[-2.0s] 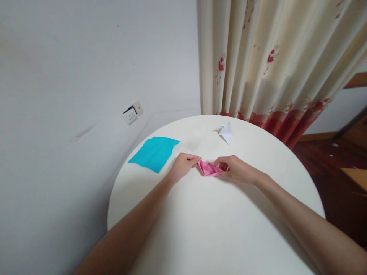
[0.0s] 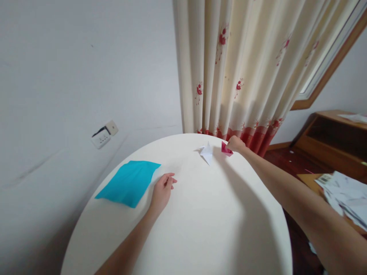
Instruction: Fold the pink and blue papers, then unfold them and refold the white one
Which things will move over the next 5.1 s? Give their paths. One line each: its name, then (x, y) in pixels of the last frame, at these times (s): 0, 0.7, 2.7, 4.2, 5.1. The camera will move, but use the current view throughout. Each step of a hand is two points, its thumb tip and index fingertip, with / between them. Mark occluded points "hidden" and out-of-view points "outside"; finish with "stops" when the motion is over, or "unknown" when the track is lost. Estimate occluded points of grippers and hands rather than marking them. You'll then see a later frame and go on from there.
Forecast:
blue paper sheet: (130, 183) (130, 183) (130, 183) (191, 213) (188, 209)
left hand: (173, 178)/(175, 175) (172, 181)/(176, 177) (168, 179)/(171, 175) (192, 204)/(191, 187) (183, 200)/(181, 184)

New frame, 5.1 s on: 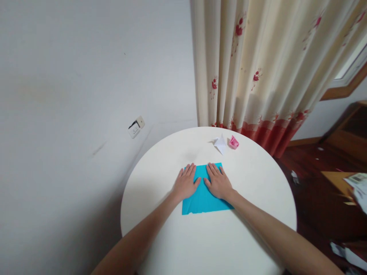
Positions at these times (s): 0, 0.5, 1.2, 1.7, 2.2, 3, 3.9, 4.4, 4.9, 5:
left hand: (200, 178)/(197, 166) (204, 174)/(205, 164) (205, 177)/(205, 166) (207, 179)/(205, 166) (207, 180)/(205, 166) (202, 175)/(203, 165) (204, 179)/(206, 167) unknown
right hand: (205, 179)/(207, 166) (205, 178)/(207, 165) (222, 163)/(223, 163) (222, 165)/(223, 165) (216, 167)/(216, 160) (208, 185)/(203, 179) (205, 182)/(203, 169) (225, 196)/(225, 177) (206, 182)/(203, 169) (206, 182)/(203, 170)

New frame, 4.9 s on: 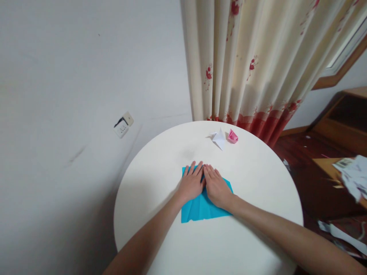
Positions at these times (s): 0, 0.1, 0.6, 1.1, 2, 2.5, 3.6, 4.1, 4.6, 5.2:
left hand: (206, 179)/(206, 166) (205, 178)/(206, 166) (203, 175)/(206, 165) (193, 170)/(189, 161) (189, 171)/(184, 160) (201, 180)/(206, 170) (199, 186)/(206, 175) (200, 188)/(208, 175) (200, 178)/(204, 169) (197, 180)/(202, 166)

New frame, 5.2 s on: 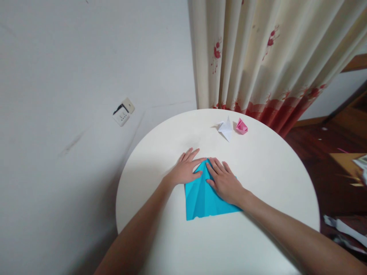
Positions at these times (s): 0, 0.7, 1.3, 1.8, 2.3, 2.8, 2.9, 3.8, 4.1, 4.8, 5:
left hand: (200, 172)/(206, 158) (201, 177)/(204, 162) (202, 173)/(209, 160) (203, 178)/(210, 165) (206, 185)/(212, 176) (206, 182)/(210, 181) (206, 182)/(210, 180) (205, 182)/(212, 180) (205, 182)/(211, 179) (201, 169)/(204, 161) (200, 170)/(204, 162)

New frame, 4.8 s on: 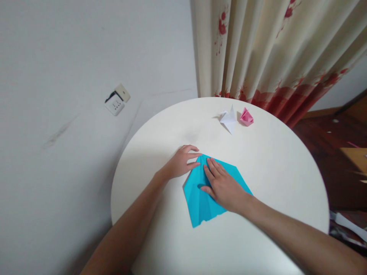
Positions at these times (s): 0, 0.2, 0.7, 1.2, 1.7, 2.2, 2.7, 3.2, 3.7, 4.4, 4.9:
left hand: (200, 164)/(204, 155) (199, 165)/(204, 156) (203, 173)/(205, 166) (201, 174)/(205, 158) (200, 174)/(207, 164) (199, 175)/(207, 165) (200, 176)/(209, 169) (200, 178)/(208, 169) (199, 169)/(209, 166) stops
right hand: (200, 189)/(203, 167) (201, 186)/(203, 166) (214, 169)/(205, 160) (211, 174)/(206, 163) (212, 177)/(205, 170) (213, 178)/(205, 172) (213, 180)/(204, 171) (223, 160)/(215, 157) (208, 176)/(206, 175) (216, 171)/(207, 174) (217, 174)/(207, 175)

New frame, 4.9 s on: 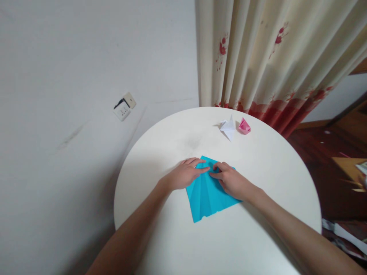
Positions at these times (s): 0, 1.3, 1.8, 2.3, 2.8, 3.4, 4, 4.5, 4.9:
left hand: (200, 174)/(211, 170) (206, 175)/(210, 161) (196, 215)/(203, 190) (207, 167)/(211, 159) (209, 173)/(213, 161) (209, 173)/(213, 160) unknown
right hand: (218, 177)/(209, 179) (217, 180)/(211, 181) (218, 181)/(212, 183) (219, 182)/(212, 184) (218, 181)/(211, 182) (210, 178)/(210, 162) (240, 166)/(237, 159) (211, 175)/(209, 172) (210, 175)/(210, 174)

